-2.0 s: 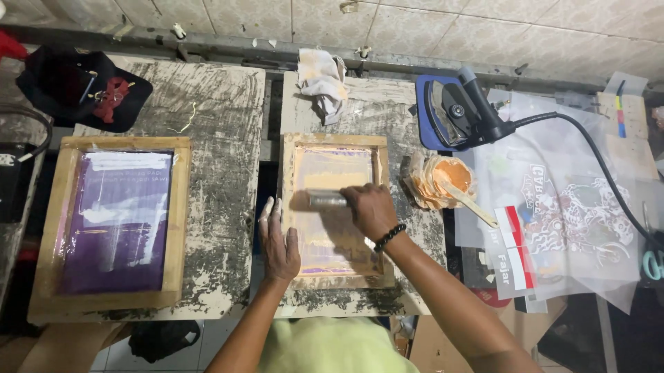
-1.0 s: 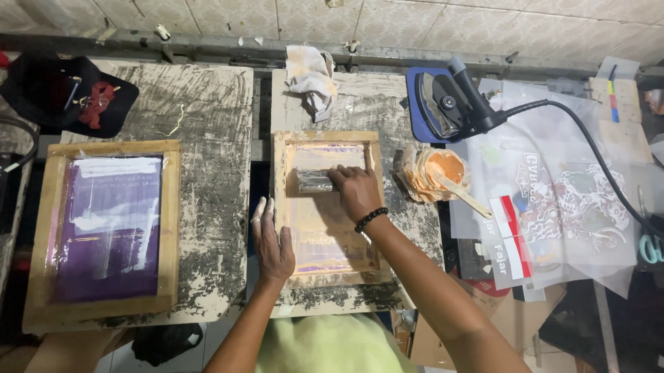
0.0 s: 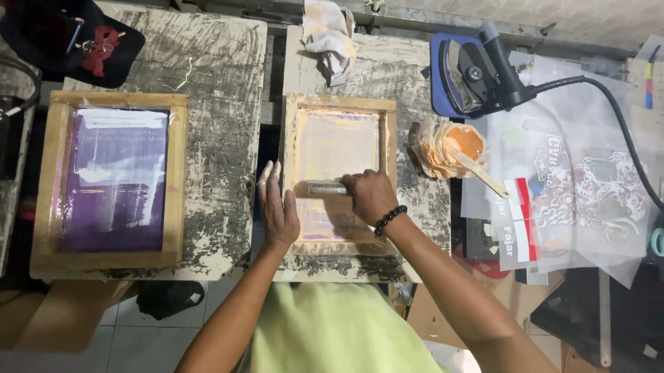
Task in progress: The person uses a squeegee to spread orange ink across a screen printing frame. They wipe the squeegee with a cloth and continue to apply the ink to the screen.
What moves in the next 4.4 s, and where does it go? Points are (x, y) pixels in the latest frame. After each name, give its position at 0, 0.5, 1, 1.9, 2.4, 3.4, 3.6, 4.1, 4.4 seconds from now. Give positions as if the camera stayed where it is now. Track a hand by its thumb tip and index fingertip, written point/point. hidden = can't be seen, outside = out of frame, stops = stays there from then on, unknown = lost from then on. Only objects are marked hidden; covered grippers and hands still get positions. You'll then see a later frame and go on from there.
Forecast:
metal-handled squeegee: (335, 189) (336, 152) (339, 133) (338, 166) (338, 134) (350, 191) (344, 208) (343, 183) (342, 155)
right hand: (354, 195)/(348, 194) (351, 152)/(343, 147) (359, 136)/(353, 134) (351, 167)/(344, 160) (353, 138)/(353, 137) (365, 202)/(357, 186) (356, 215)/(345, 199) (354, 186)/(349, 168) (352, 159)/(349, 140)

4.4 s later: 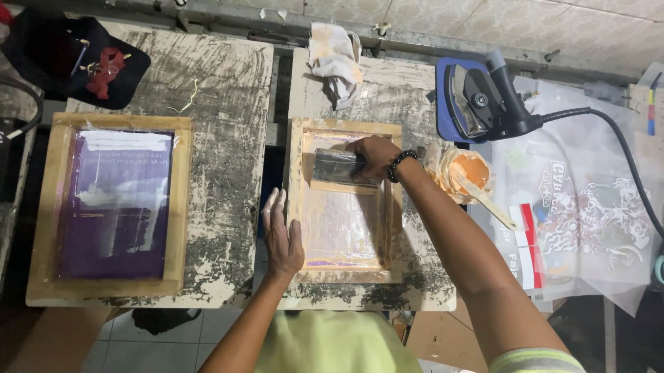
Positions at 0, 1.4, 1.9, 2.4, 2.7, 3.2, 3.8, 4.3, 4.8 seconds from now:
metal-handled squeegee: (342, 170) (377, 195) (378, 202) (376, 212) stops
ink-stained white cloth: (335, 62) (335, 62) (335, 62) (335, 55) (349, 62) (395, 102) (434, 137) (451, 172) (412, 212)
left hand: (293, 220)/(286, 192) (299, 223)/(291, 194) (296, 183)/(325, 170) (306, 89)/(303, 85) (342, 69)/(333, 40) (359, 117)/(390, 97) (352, 186)/(393, 185) (368, 211)/(382, 176) (373, 238)/(373, 220)
right hand: (354, 181)/(351, 162) (377, 207)/(397, 194) (388, 189)/(397, 177) (339, 101)/(356, 63) (352, 80)/(351, 65) (379, 86)/(398, 114) (423, 159)/(414, 141) (476, 145)/(440, 159) (447, 152)/(422, 173)

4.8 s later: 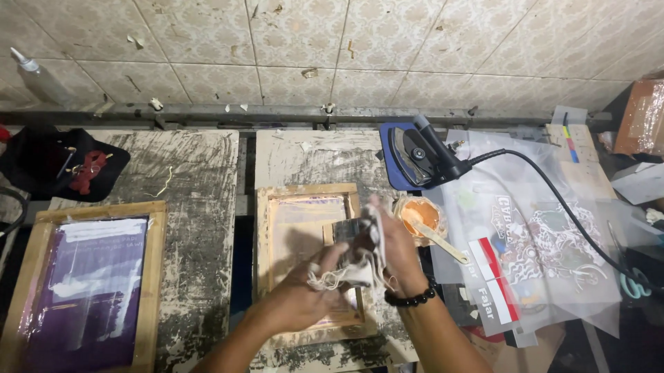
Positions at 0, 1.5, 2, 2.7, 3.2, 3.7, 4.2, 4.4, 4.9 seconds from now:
ink-stained white cloth: (358, 261) (369, 247) (312, 241) (341, 242) (303, 266) (319, 275) (346, 196) (352, 130) (314, 143)
left hand: (335, 291)/(336, 275) (369, 349)/(378, 276) (294, 237)/(310, 222) (334, 255)/(362, 237) (331, 256)/(336, 239) (308, 254)/(319, 242) (319, 247)/(304, 229) (297, 258)/(268, 226) (262, 289)/(257, 269)
right hand: (380, 206)/(363, 226) (377, 231)/(365, 252) (321, 269)/(307, 238) (339, 239)/(329, 228) (307, 261)/(309, 223) (304, 271)/(313, 219) (345, 164)/(345, 184) (353, 115)/(362, 121) (348, 215)/(362, 201)

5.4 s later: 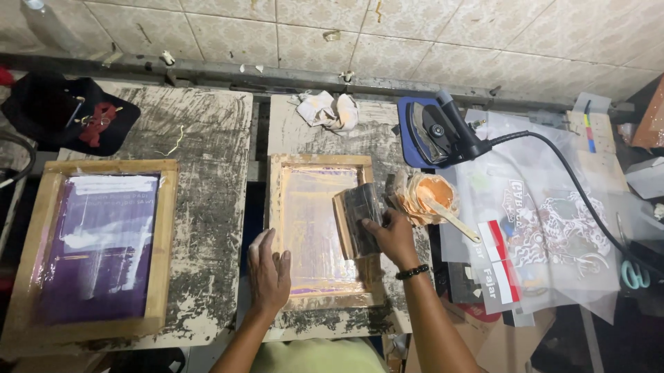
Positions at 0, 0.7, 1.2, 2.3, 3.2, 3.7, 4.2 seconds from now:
metal-handled squeegee: (359, 220) (313, 200) (321, 215) (325, 207) (320, 198) (326, 193) (326, 174)
right hand: (366, 219)/(374, 214) (337, 203)/(331, 192) (338, 214)/(332, 213) (337, 221)/(329, 214) (332, 207)/(326, 205) (329, 205)/(323, 200) (334, 187)/(335, 186)

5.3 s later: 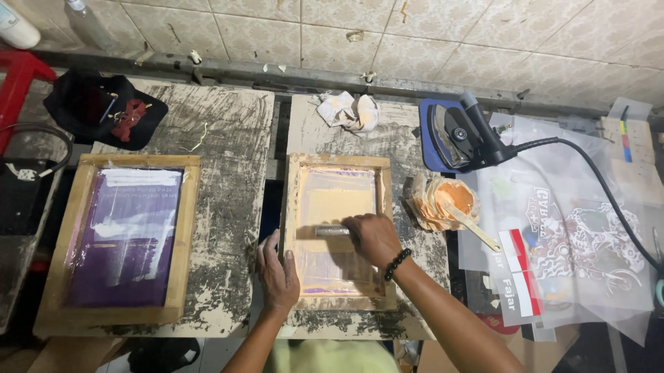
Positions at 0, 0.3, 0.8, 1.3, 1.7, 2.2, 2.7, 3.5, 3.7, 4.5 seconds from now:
metal-handled squeegee: (340, 232) (337, 184) (340, 224) (342, 214) (339, 211) (339, 204) (343, 192) (341, 212) (338, 218) (338, 250)
right hand: (354, 221)/(345, 225) (345, 181)/(342, 181) (351, 231)/(349, 229) (352, 219)/(350, 218) (351, 214)/(351, 212) (348, 212)/(345, 210) (354, 201)/(351, 198) (349, 218)/(346, 216) (341, 224)/(338, 221) (351, 255)/(350, 254)

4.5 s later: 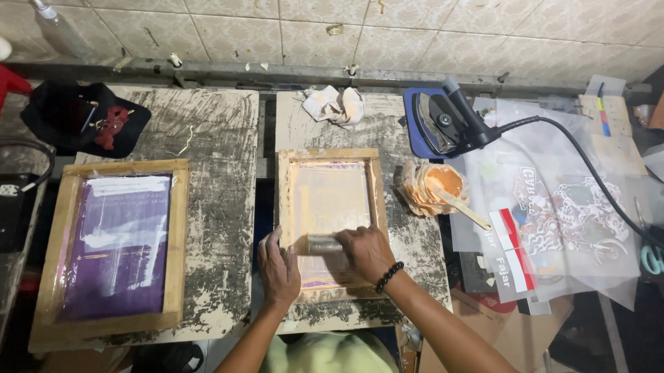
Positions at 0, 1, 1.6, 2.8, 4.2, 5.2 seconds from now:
metal-handled squeegee: (334, 243) (332, 178) (336, 205) (329, 250) (337, 249) (325, 179)
right hand: (348, 247)/(346, 246) (344, 178)/(338, 177) (344, 203)/(338, 203) (340, 248)/(340, 245) (351, 255)/(352, 251) (335, 190)/(335, 186)

